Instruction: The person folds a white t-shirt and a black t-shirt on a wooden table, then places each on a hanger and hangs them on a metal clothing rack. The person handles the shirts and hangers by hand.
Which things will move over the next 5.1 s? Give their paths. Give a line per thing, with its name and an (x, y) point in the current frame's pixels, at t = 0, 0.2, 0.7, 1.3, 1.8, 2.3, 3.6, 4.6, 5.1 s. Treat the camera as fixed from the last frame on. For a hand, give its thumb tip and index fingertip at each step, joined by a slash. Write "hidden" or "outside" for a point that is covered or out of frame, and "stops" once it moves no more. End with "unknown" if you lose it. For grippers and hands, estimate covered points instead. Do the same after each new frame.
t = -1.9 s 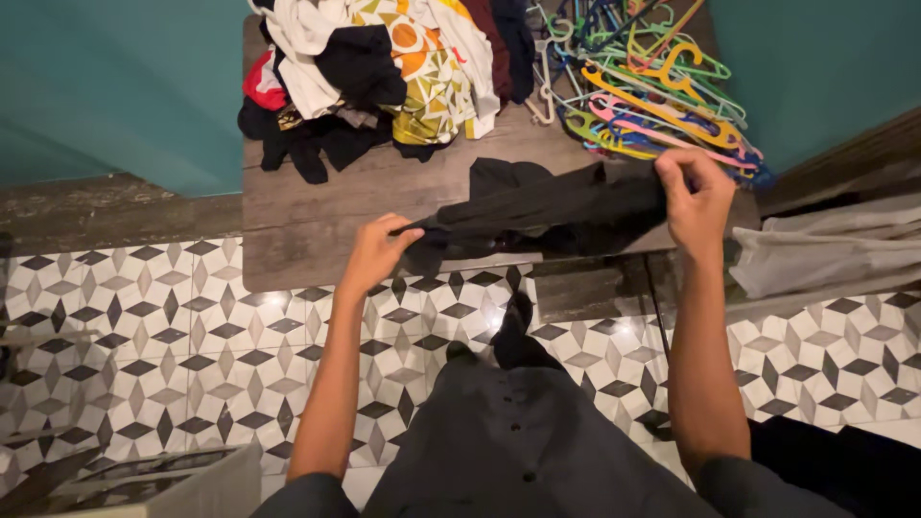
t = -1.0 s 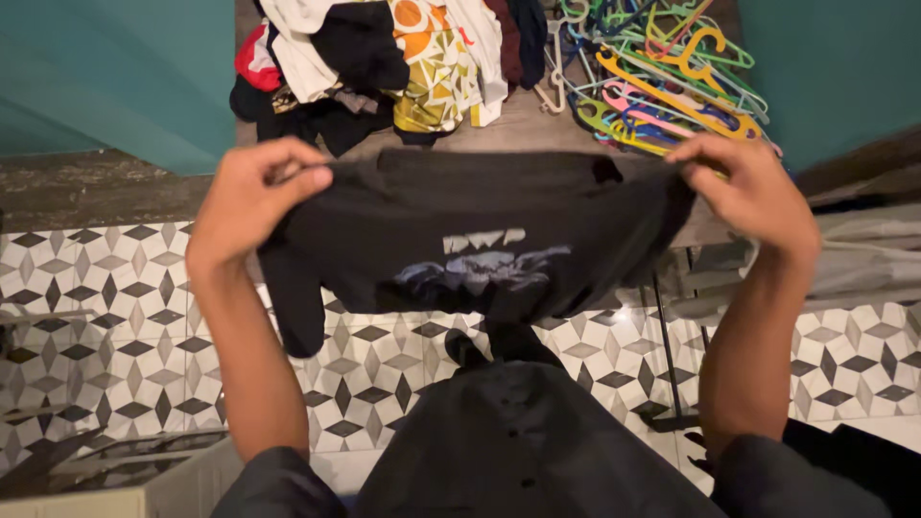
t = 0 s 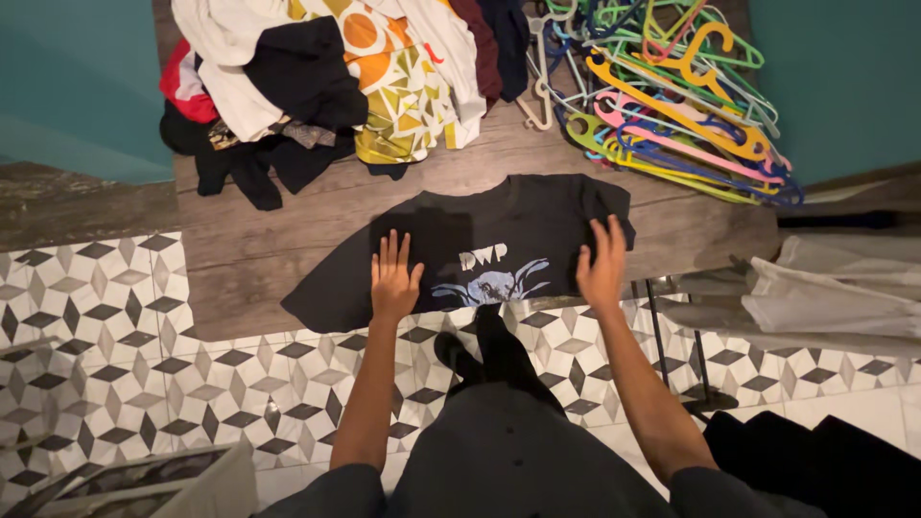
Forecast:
black t-shirt with DWP print: (482, 253) (480, 254) (480, 255) (481, 252) (483, 250) (483, 251) (485, 249) (491, 247) (501, 238)
right hand: (584, 248)/(596, 222) (600, 232)/(638, 213) (629, 232)/(637, 221) (674, 223)/(696, 220) (647, 238)/(664, 243) (675, 239)/(686, 246) (648, 258)/(661, 268) (649, 265)/(656, 264) (651, 266)/(658, 266)

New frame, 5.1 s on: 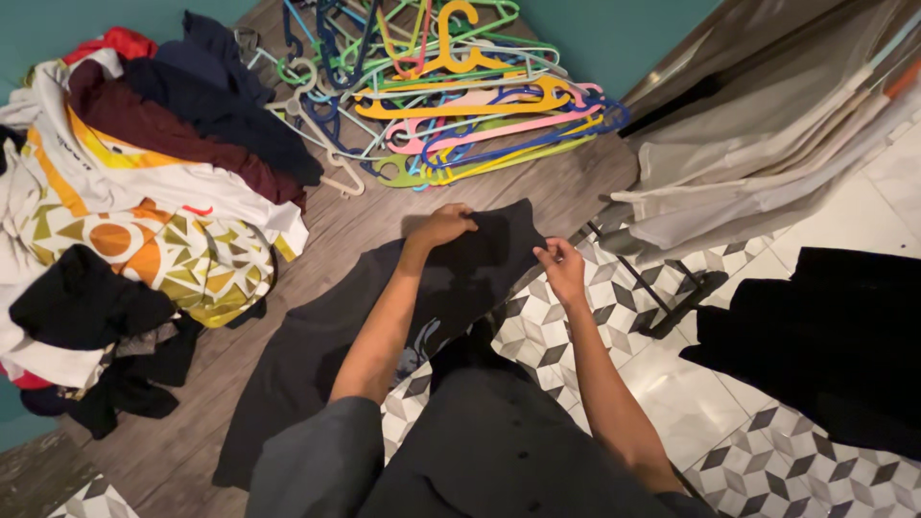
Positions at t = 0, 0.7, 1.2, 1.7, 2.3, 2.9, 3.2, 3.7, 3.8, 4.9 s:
black t-shirt with DWP print: (381, 309) (400, 310) (409, 308) (399, 307) (391, 302) (384, 314) (377, 315) (380, 308) (385, 305) (378, 319)
left hand: (479, 225)/(478, 214) (507, 223)/(494, 221) (512, 204)/(511, 196) (529, 200)/(526, 189) (507, 194)/(508, 182) (424, 277)/(404, 249) (415, 271)/(396, 242) (412, 268)/(394, 241) (412, 269)/(395, 241) (405, 277)/(386, 248)
right hand: (536, 250)/(543, 245) (548, 251)/(543, 250) (551, 248)/(549, 248) (530, 238)/(543, 242) (535, 234)/(541, 237) (557, 225)/(559, 228) (563, 224)/(560, 218) (523, 191)/(515, 173) (523, 188)/(521, 177) (492, 241)/(501, 205)

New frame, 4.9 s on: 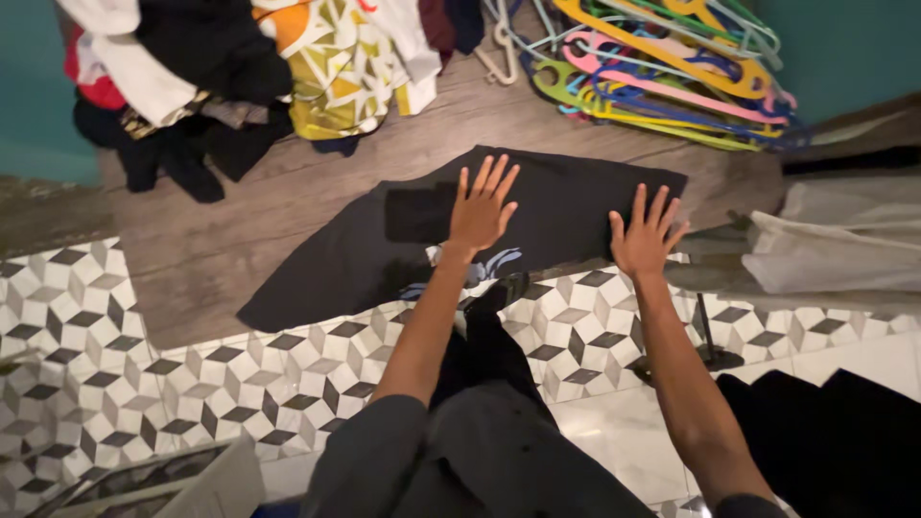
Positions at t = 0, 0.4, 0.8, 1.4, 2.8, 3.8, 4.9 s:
black t-shirt with DWP print: (460, 233) (454, 229) (448, 234) (451, 231) (460, 214) stops
white plastic hanger: (497, 36) (497, 36) (497, 36) (497, 36) (497, 36) (497, 36) outside
left hand: (515, 205)/(516, 166) (489, 200)/(498, 170) (290, 296)/(233, 311) (246, 297)/(247, 308) (369, 225)/(339, 200) (375, 222)/(343, 196) (392, 206)/(350, 181)
right hand: (610, 214)/(639, 184) (505, 228)/(514, 190) (501, 218)/(512, 181) (498, 219)/(509, 180) (533, 178)/(548, 139) (542, 174)/(559, 133) (507, 39)/(525, 24)

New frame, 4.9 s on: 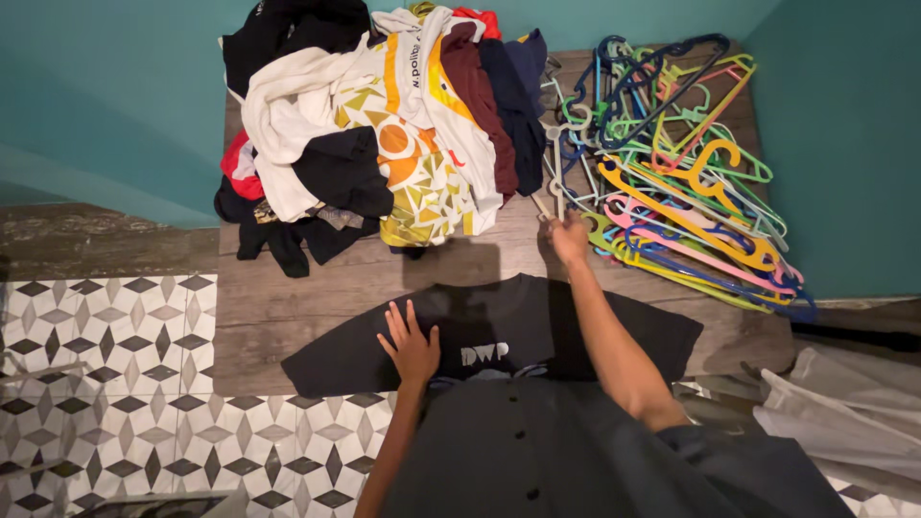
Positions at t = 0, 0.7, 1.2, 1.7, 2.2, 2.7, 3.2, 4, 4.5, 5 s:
white plastic hanger: (551, 176) (564, 169) (588, 162) (602, 178) (594, 184) (567, 204) (570, 231) (586, 228) (582, 229) (544, 242)
lime green printed garment: hidden hidden hidden hidden hidden hidden (535, 159) (535, 159) (535, 145) (529, 141)
left hand: (436, 328)/(407, 302) (437, 330)/(409, 303) (438, 330)/(409, 303) (437, 329)/(408, 303) (452, 316)/(415, 286) (543, 207)/(550, 184) (522, 184)/(523, 174) (527, 167)/(527, 156) (529, 147)/(524, 145) (524, 145)/(514, 142)
right hand: (552, 216)/(566, 205) (572, 214)/(564, 215) (635, 211)/(627, 208) (662, 230)/(651, 229) (641, 223)/(631, 225) (567, 238)/(572, 226) (584, 229)/(580, 222) (609, 220)/(603, 213) (602, 223)/(598, 215) (555, 237)/(555, 226)

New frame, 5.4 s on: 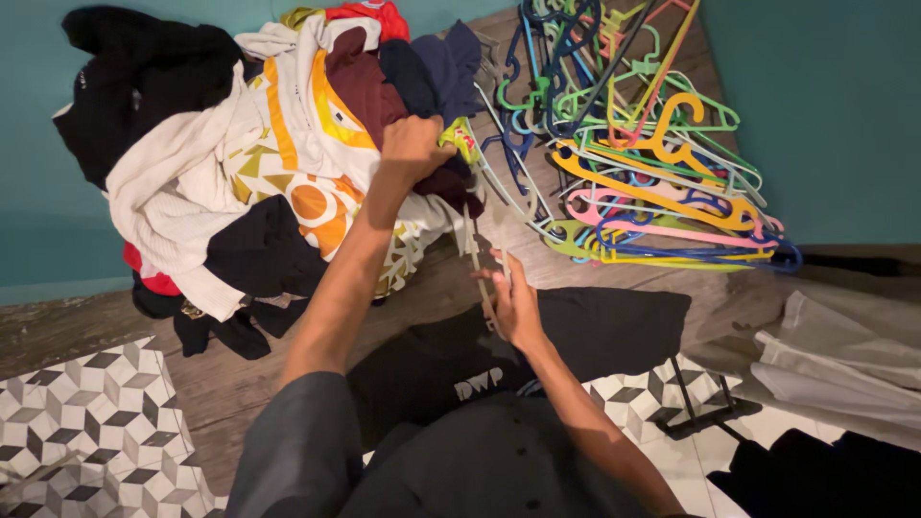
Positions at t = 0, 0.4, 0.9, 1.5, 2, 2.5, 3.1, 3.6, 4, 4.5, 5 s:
white plastic hanger: (489, 252) (531, 203) (541, 209) (536, 205) (522, 197) (519, 202) (560, 209) (651, 201) (658, 205) (629, 236) (502, 348)
lime green printed garment: (459, 140) (463, 119) (482, 135) (479, 134) (470, 128) (478, 132) (500, 124) (474, 100) (500, 123) stops
left hand: (452, 145)/(434, 133) (441, 130)/(428, 117) (459, 152)/(466, 149) (479, 166)/(476, 156) (477, 164)/(471, 152) (484, 162)/(480, 156) (512, 149)/(502, 120) (459, 101)/(447, 91) (525, 236)/(521, 193) (402, 342)/(386, 319) (398, 390)/(380, 364)
right hand: (497, 274)/(495, 250) (559, 243)/(552, 223) (574, 242)/(567, 225) (563, 242)/(558, 224) (542, 237)/(539, 219) (534, 244)/(530, 225) (575, 259)/(573, 232) (661, 258)/(663, 235) (669, 263)/(669, 240) (649, 300)/(647, 272) (559, 382)/(542, 356)

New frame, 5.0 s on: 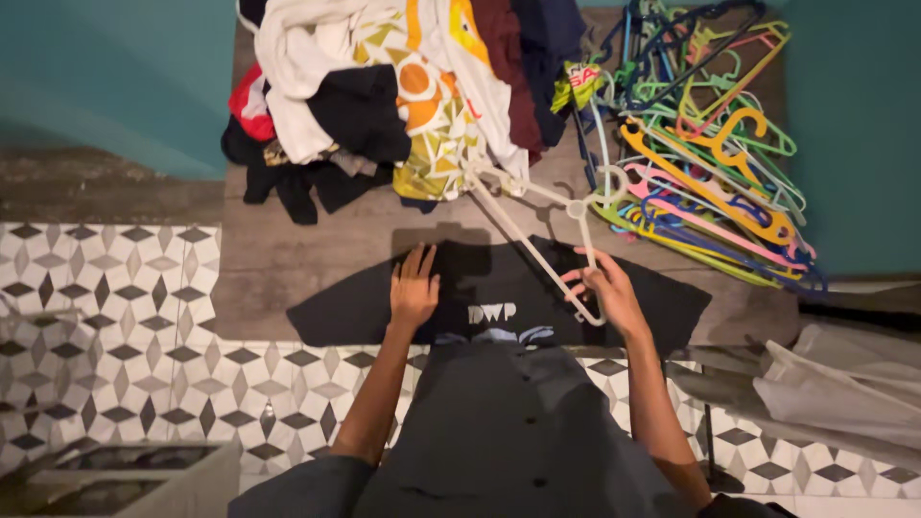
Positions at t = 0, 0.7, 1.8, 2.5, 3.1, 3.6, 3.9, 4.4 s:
white plastic hanger: (547, 235) (538, 271) (496, 265) (465, 267) (461, 256) (459, 259) stops
left hand: (438, 277)/(432, 247) (431, 272)/(427, 249) (434, 257)/(432, 253) (442, 254)/(439, 248) (455, 239)/(455, 239) (455, 244)/(450, 244) (452, 247)/(447, 244) (448, 251)/(445, 248)
right hand: (590, 271)/(579, 251) (588, 282)/(573, 275) (544, 272)/(536, 256) (510, 267)/(509, 258) (563, 272)/(563, 272) (523, 265)/(544, 265) (532, 263)/(546, 258) (554, 258)/(556, 261)

